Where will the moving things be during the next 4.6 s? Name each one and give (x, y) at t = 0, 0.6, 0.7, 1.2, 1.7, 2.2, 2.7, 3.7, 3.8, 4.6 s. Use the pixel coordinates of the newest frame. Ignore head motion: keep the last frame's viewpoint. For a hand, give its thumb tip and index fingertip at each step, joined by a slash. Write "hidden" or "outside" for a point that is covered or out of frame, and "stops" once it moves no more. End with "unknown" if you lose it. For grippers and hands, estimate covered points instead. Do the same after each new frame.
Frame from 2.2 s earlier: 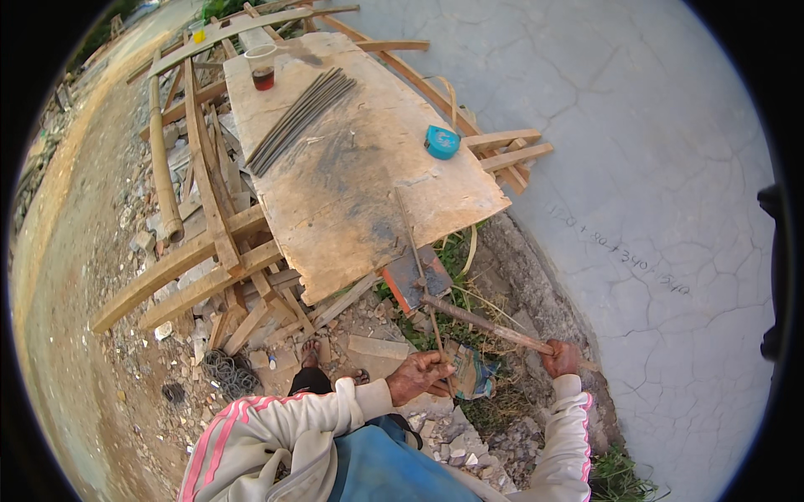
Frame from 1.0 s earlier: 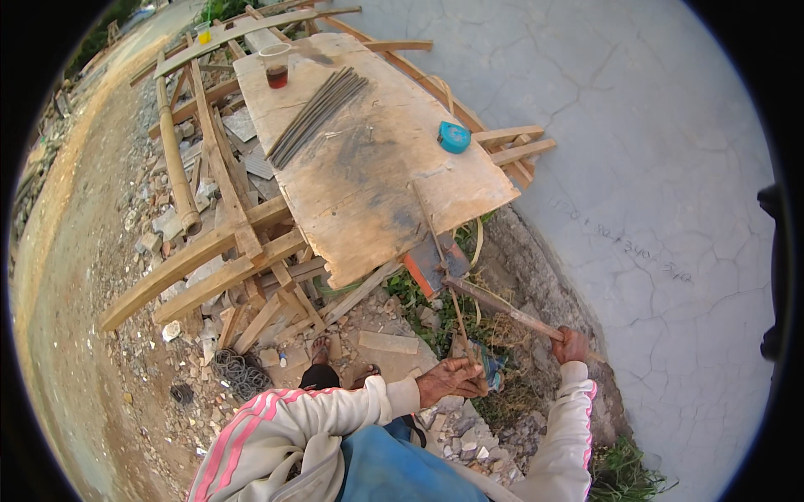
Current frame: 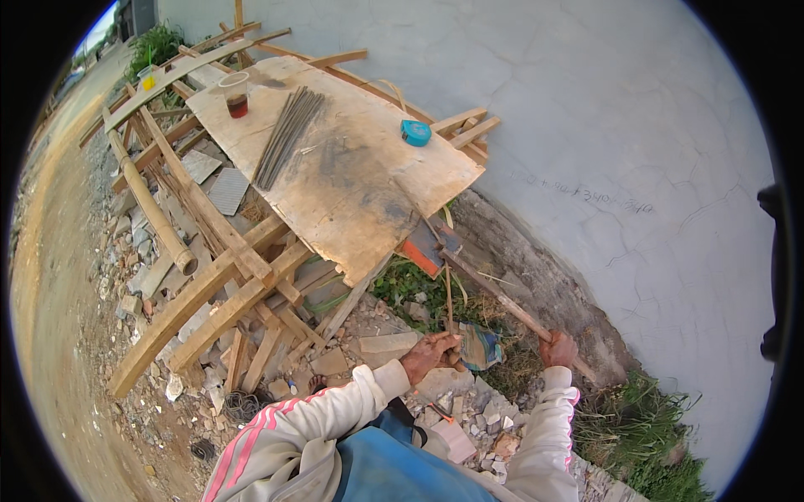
thin steel rebar rod: (445, 251) (443, 252) (444, 254) (443, 255) (443, 251) (440, 252) (442, 251) (445, 249) (451, 251) (425, 227)
long rusty rebar bending lever: (520, 314) (503, 337) (502, 341) (485, 369) (462, 379) (455, 382) (453, 360) (524, 248) (523, 246) (481, 250)
left hand: (458, 336)/(454, 352) (426, 332)/(417, 346) (427, 331)/(416, 345) (401, 315)/(390, 328) (388, 300)/(380, 314) (383, 291)/(378, 305) (378, 302)/(377, 313) (395, 299)/(391, 291) (401, 301)/(398, 292) (379, 262)/(371, 256)
right hand: (541, 335)/(546, 339) (515, 374)/(525, 387) (517, 373)/(524, 388) (484, 395)/(495, 414) (456, 402)/(461, 426) (448, 403)/(452, 424) (439, 405)/(447, 426) (493, 287)/(490, 294) (494, 284)/(491, 292) (469, 276)/(464, 279)

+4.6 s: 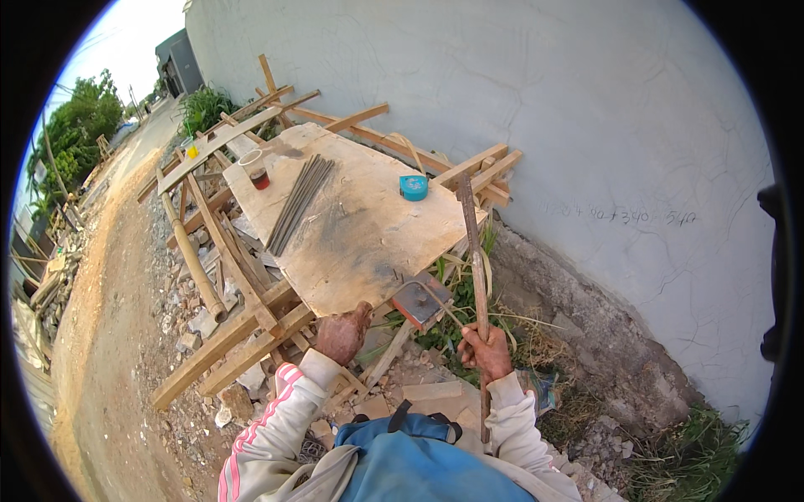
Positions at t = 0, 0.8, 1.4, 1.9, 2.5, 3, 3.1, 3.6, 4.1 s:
long rusty rebar bending lever: (481, 301) (474, 319) (491, 310) (527, 357) (531, 328) (533, 337) (534, 337) (524, 374) (506, 391)
left hand: (371, 318)/(365, 313) (392, 296)/(398, 285) (394, 296)/(399, 286) (396, 298)/(400, 287) (396, 300)/(401, 287) (395, 300)/(401, 287) (395, 299)/(400, 287) (397, 297)/(401, 285) (402, 293)/(409, 284)
right hand: (466, 330)/(465, 333) (459, 348)/(457, 343) (486, 362)/(493, 364) (545, 375)/(559, 376) (559, 330)/(568, 325) (558, 339)/(564, 336) (560, 337)/(565, 335) (544, 392)/(551, 389) (515, 416)/(531, 428)

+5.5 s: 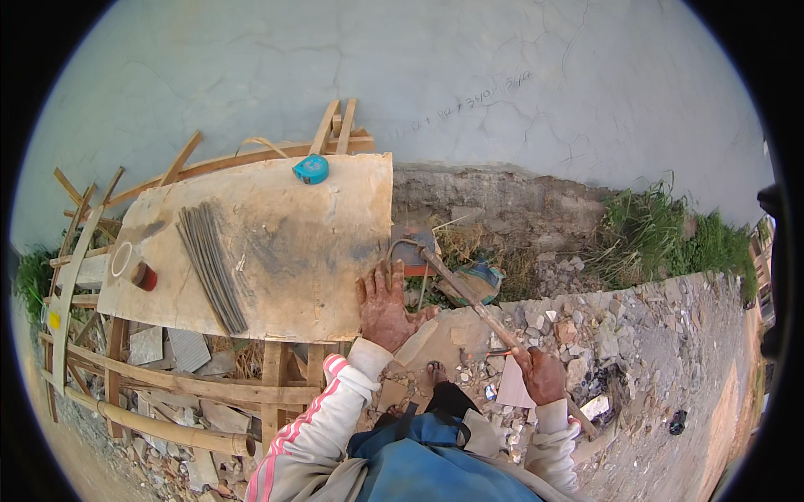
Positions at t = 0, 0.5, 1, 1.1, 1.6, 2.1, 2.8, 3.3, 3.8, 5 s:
thin steel rebar rod: (403, 241) (405, 240) (404, 240) (405, 240) (420, 228) (396, 216) (377, 245) stops
long rusty rebar bending lever: (505, 335) (492, 350) (490, 326) (493, 314) (504, 261) (457, 224) (424, 224) (429, 230) (481, 232) (476, 216)
left hand: (429, 303)/(396, 261) (408, 303)/(397, 275) (406, 289)/(387, 267) (405, 287)/(388, 269) (430, 265)/(426, 269) (416, 261)/(420, 261) (363, 273)/(358, 269) (370, 271)/(363, 261) stops
right hand: (515, 350)/(530, 360) (497, 366)/(511, 375) (508, 359)/(519, 371) (510, 349)/(516, 364) (501, 304)/(507, 313) (463, 267)/(453, 271) (442, 257)/(444, 261) (443, 261)/(449, 267) (494, 247)/(499, 247) (491, 207)/(495, 202)

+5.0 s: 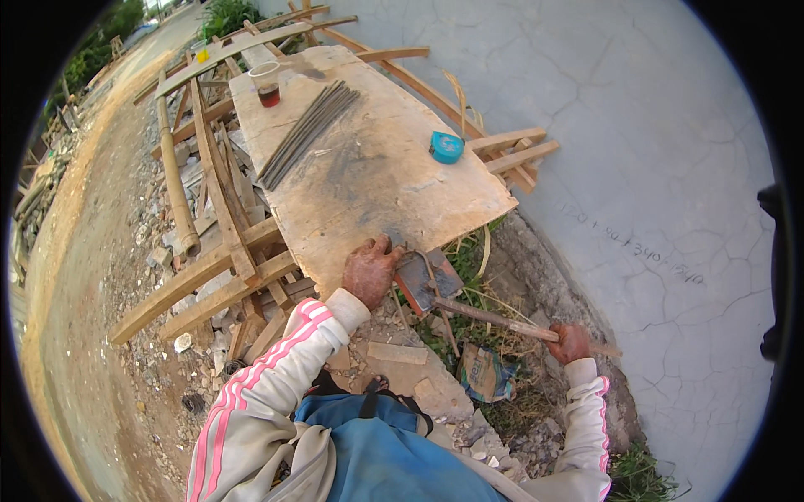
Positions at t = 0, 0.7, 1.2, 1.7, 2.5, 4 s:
thin steel rebar rod: (418, 252) (422, 253) (429, 256) (437, 263) (441, 272) (444, 278)
long rusty rebar bending lever: (525, 329) (528, 338) (490, 392) (466, 405) (444, 414) (385, 414)
left hand: (391, 265)/(398, 252) (395, 262)/(399, 255) (400, 260)/(403, 251) (406, 262)/(408, 256) (409, 261)/(410, 255) (412, 265)/(414, 259)
right hand: (543, 338)/(552, 338) (542, 349)/(550, 355) (483, 413)/(499, 420) (456, 427)/(468, 446) (430, 440)/(434, 457) (372, 424)/(373, 441)

